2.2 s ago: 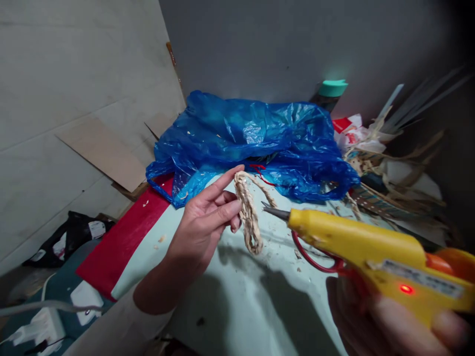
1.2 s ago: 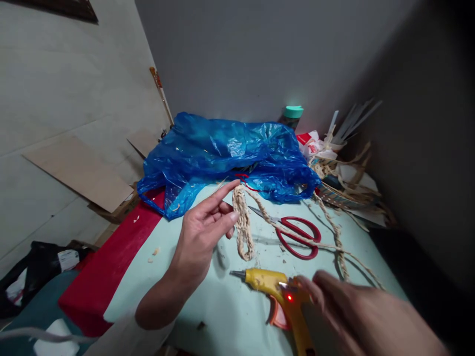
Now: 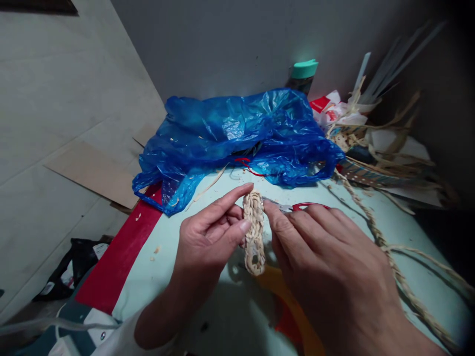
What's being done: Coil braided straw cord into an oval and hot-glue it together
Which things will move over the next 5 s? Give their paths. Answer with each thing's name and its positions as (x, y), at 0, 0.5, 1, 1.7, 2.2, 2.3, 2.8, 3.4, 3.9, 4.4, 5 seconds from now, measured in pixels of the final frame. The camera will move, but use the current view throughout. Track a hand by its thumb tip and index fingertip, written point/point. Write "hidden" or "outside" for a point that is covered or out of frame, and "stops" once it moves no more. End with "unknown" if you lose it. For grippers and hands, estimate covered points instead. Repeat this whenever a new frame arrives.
braided straw cord with oval coil: (254, 232) (253, 233) (252, 228) (250, 223) (246, 213) (247, 213) (254, 220) (251, 239) (251, 229) stops
left hand: (250, 218)/(249, 186) (250, 220)/(249, 187) (249, 215)/(244, 182) (250, 218)/(241, 183) (248, 213)/(241, 206) (250, 213)/(241, 201) (256, 231)/(244, 192) (255, 247)/(249, 225) (257, 236)/(251, 211) (256, 231)/(253, 225) (257, 229)/(255, 225)
right hand: (279, 225)/(266, 204) (277, 229)/(264, 212) (273, 233)/(255, 209) (264, 233)/(250, 208) (259, 232)/(250, 205) (263, 230)/(253, 204) (269, 235)/(265, 214) (271, 250)/(262, 243) (270, 241)/(258, 230) (266, 246)/(255, 223) (264, 242)/(256, 242)

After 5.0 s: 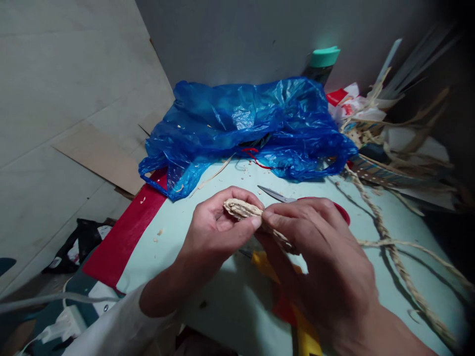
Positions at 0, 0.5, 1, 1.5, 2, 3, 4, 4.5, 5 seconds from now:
braided straw cord with oval coil: (256, 216) (277, 216) (279, 224) (278, 216) (281, 207) (284, 209) (289, 202) (295, 205) hidden
left hand: (263, 215)/(262, 210) (252, 217)/(269, 191) (260, 218)/(277, 209) (257, 213)/(257, 163) (212, 177)/(219, 188) (250, 202)/(252, 220) (253, 198)/(244, 213) (316, 219)/(325, 215) unknown
right hand: (269, 228)/(263, 226) (280, 224)/(283, 225) (281, 229)/(281, 230) (281, 226)/(283, 221) (288, 223)/(291, 216) (288, 222)/(291, 206) (291, 214)/(314, 190) (300, 216)/(335, 184) (317, 211)/(324, 177)

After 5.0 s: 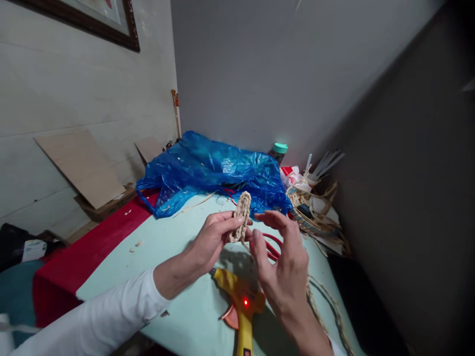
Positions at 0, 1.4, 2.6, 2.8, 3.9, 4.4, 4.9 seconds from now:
braided straw cord with oval coil: hidden (249, 229) (247, 226) (250, 226) (246, 229) (250, 231) (251, 239)
right hand: (257, 231)/(262, 213) (303, 207)/(292, 207) (256, 219)/(252, 229) (250, 223)/(251, 233) (284, 212)/(287, 240) (262, 217)/(258, 211) (260, 221)/(253, 226)

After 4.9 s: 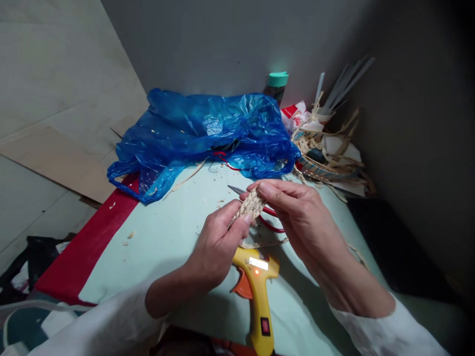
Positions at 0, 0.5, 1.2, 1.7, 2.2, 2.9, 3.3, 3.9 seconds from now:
braided straw cord with oval coil: (250, 208) (235, 194) (238, 203) (242, 203) (236, 195) (229, 196) (222, 206) (224, 209)
left hand: (249, 211)/(250, 226) (239, 197)/(240, 210) (224, 190)/(258, 207) (235, 193)/(262, 203) (235, 188)/(247, 188) (229, 192)/(234, 187) (223, 200)/(221, 200) (224, 199)/(223, 202)
right hand: (258, 183)/(249, 192) (336, 142)/(327, 152) (282, 165)/(271, 162) (279, 164)/(268, 180) (259, 190)/(252, 189) (246, 200)/(232, 182) (240, 206)/(222, 196) (242, 207)/(219, 203)

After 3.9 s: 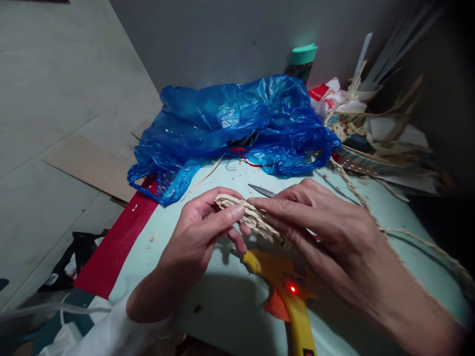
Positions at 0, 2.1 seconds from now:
braided straw cord with oval coil: (252, 218) (237, 224)
left hand: (251, 205)/(249, 208) (227, 200)/(227, 203)

